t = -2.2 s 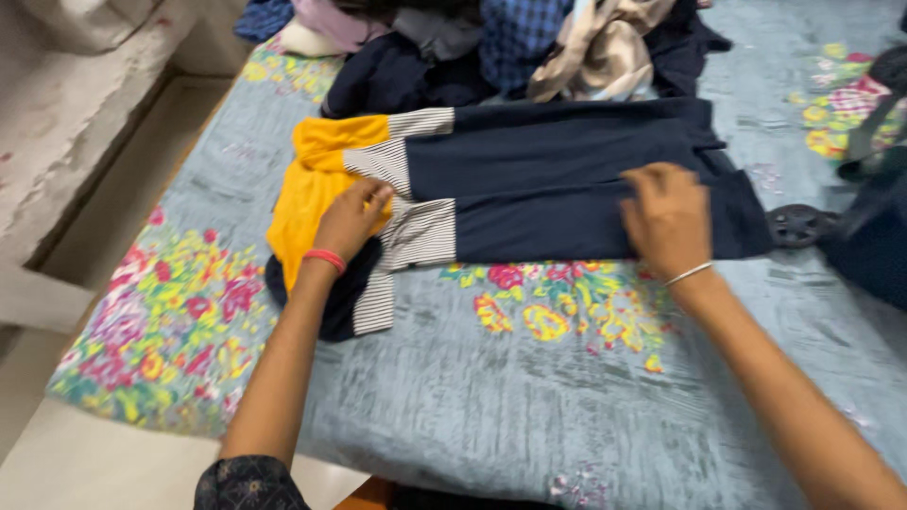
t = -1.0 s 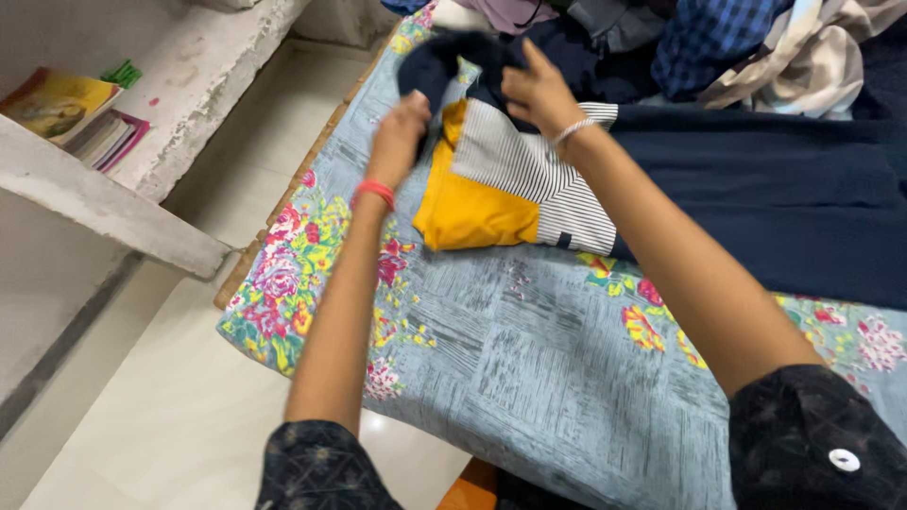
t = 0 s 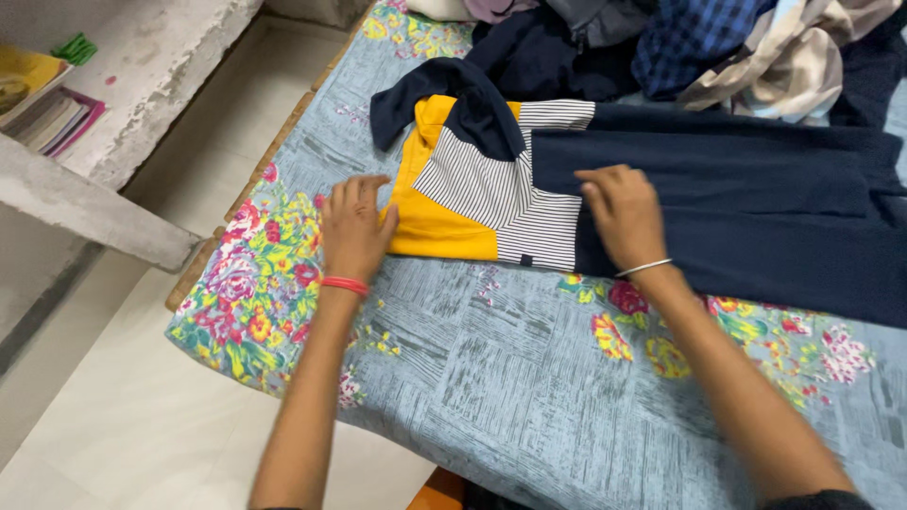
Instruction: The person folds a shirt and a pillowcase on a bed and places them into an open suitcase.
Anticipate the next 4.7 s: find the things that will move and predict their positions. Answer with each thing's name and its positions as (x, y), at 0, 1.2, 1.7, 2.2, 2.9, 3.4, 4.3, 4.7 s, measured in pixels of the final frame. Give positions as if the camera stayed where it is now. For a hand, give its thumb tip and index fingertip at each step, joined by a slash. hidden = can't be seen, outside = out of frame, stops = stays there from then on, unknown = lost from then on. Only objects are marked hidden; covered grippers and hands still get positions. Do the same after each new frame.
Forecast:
yellow, striped and navy long-sleeve shirt: (631, 195) (638, 192) (633, 186) (626, 191) (626, 190) (615, 182) (649, 188) (650, 188)
left hand: (392, 210)/(387, 181) (705, 272)/(709, 212) (699, 267)/(698, 211) (690, 265)/(692, 214) (515, 199)/(497, 157) (515, 193)/(498, 151) (479, 180)/(492, 148) (492, 191)/(498, 178)
right hand: (585, 189)/(581, 177) (830, 200)/(859, 214) (850, 191)/(867, 180) (805, 237)/(869, 196) (449, 85)/(456, 77) (478, 2)/outside (674, 182)/(677, 173) (843, 191)/(840, 171)

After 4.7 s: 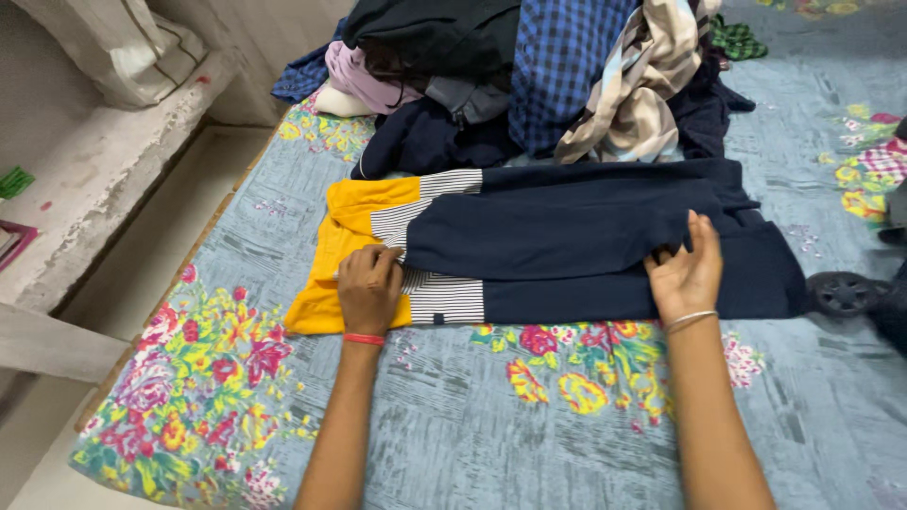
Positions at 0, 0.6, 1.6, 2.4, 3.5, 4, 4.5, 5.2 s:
yellow, striped and navy long-sleeve shirt: (536, 242) (534, 245) (538, 246) (531, 248) (639, 247) (635, 237) (672, 233) (660, 231)
left hand: (397, 263)/(399, 251) (399, 289)/(401, 274) (437, 261)/(422, 219) (363, 191)/(359, 200) (662, 108)/(649, 105) (727, 146)/(708, 151) (626, 178)/(626, 162) (562, 286)/(499, 233)
right hand: (693, 224)/(690, 208) (704, 232)/(749, 205) (637, 232)/(666, 206) (327, 329)/(321, 292) (739, 271)/(722, 255) (771, 282)/(769, 273) (828, 289)/(865, 276) (631, 316)/(607, 315)

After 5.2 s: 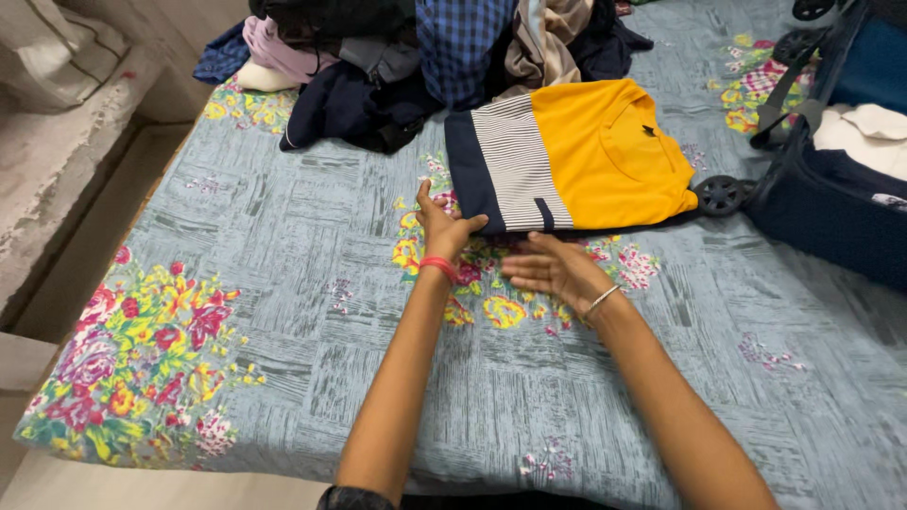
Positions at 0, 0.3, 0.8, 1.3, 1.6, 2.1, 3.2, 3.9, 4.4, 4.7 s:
yellow, striped and navy long-sleeve shirt: (564, 159) (561, 163) (566, 174) (572, 187) (569, 187) (565, 192) (532, 211) (529, 209) (515, 203) (515, 204)
left hand: (486, 220)/(425, 180) (482, 228)/(449, 193) (530, 104)/(512, 103) (539, 124)/(512, 117) (544, 120)/(508, 103) (523, 114)/(508, 120) (441, 269)/(431, 260) (445, 162)/(440, 165) (504, 187)/(495, 162) (506, 195)/(498, 168)
right hand: (540, 232)/(524, 238) (582, 214)/(573, 212) (592, 233)/(585, 234) (608, 236)/(608, 238) (610, 225)/(603, 226) (635, 213)/(634, 206) (631, 248)/(631, 240) (488, 213)/(496, 175) (568, 155)/(570, 143) (565, 174)/(575, 142)

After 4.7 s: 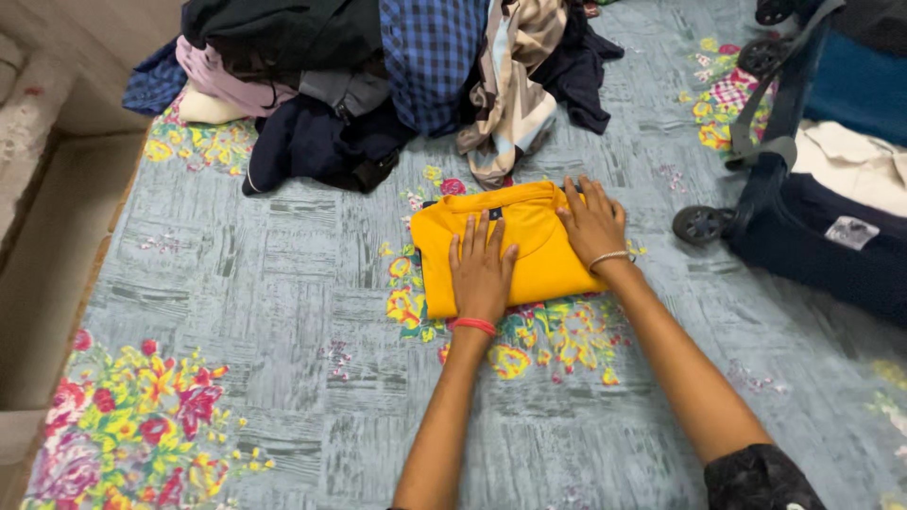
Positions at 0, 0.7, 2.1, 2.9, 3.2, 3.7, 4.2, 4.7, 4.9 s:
yellow, striped and navy long-sleeve shirt: (516, 249) (496, 247) (861, 169) (847, 185) (832, 184) (847, 180) (859, 164) stops
left hand: (508, 248)/(498, 220) (437, 252)/(428, 252) (828, 100)/(840, 57) (857, 122)/(881, 72) (881, 143)/(818, 92) outside/(864, 75) (835, 157)/(846, 79) (580, 185)/(569, 126) (527, 205)/(506, 160)
right hand: (562, 210)/(571, 178) (570, 243)/(568, 234) outside outside outside outside (861, 154)/outside (582, 181)/(604, 132) (526, 188)/(537, 143)

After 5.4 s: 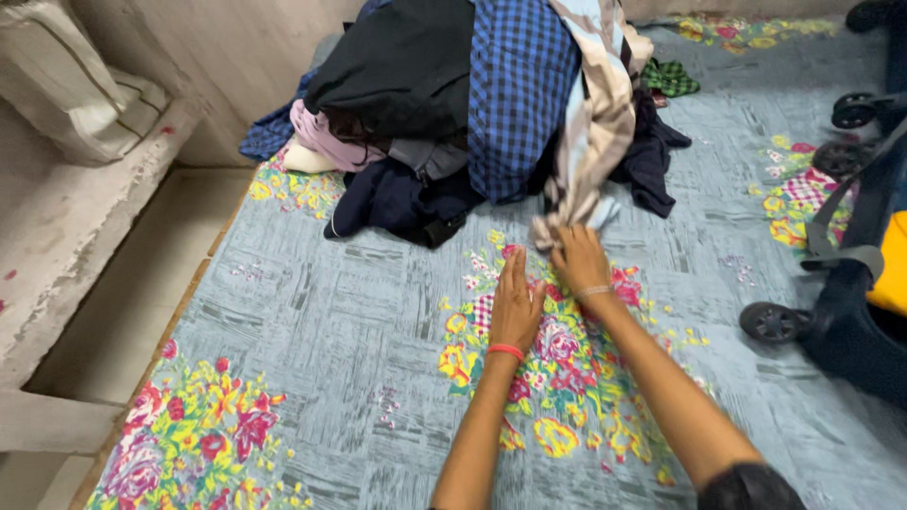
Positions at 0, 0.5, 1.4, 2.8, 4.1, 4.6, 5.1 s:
beige, brown and light blue patterned pillowcase: (592, 125) (598, 199) (561, 281) (577, 268) (576, 245) (599, 269) (619, 269)
left hand: (545, 283)/(517, 248) (535, 303)/(537, 288) (416, 261)/(430, 246) (502, 333)/(481, 318) (461, 145)/(460, 150) (525, 242)/(481, 208) (559, 283)/(558, 266)
right hand: (552, 249)/(556, 225) (576, 296)/(569, 282) (691, 224)/(684, 219) (596, 322)/(590, 308) (771, 270)/(746, 261) (759, 260)/(743, 253) (816, 248)/(799, 241)

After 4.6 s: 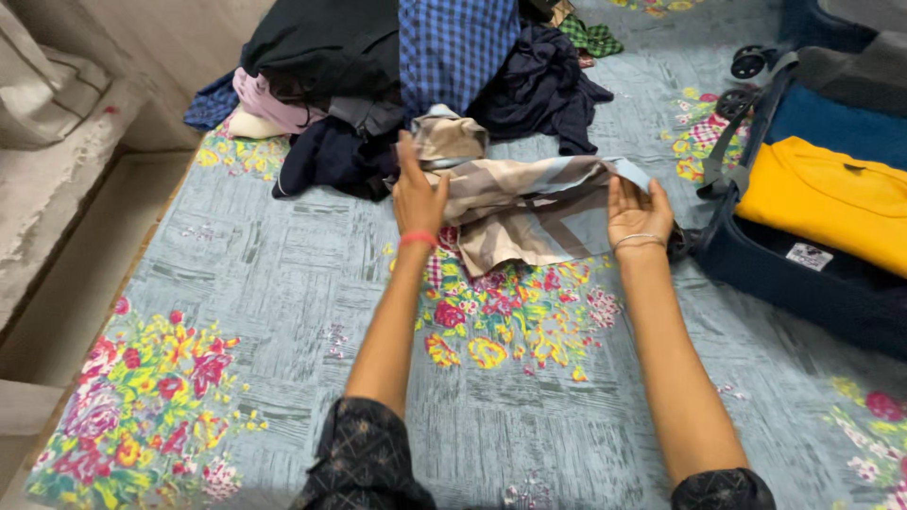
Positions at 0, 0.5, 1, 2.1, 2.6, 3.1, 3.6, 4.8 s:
beige, brown and light blue patterned pillowcase: (522, 201) (543, 203) (535, 211) (468, 207) (463, 203) (467, 206) (463, 212) (455, 185)
left hand: (446, 173)/(402, 141) (487, 216)/(486, 201) (362, 195)/(358, 186) (391, 206)/(374, 190) (397, 205)/(389, 206) (404, 211)/(401, 209) (400, 220)/(407, 202) (359, 210)/(355, 198)
right hand: (654, 181)/(642, 177) (699, 167)/(686, 162) (664, 147)/(665, 150) (427, 210)/(421, 195) (414, 219)/(405, 189) (415, 222)/(403, 195) (415, 230)/(405, 206) (547, 155)/(502, 136)

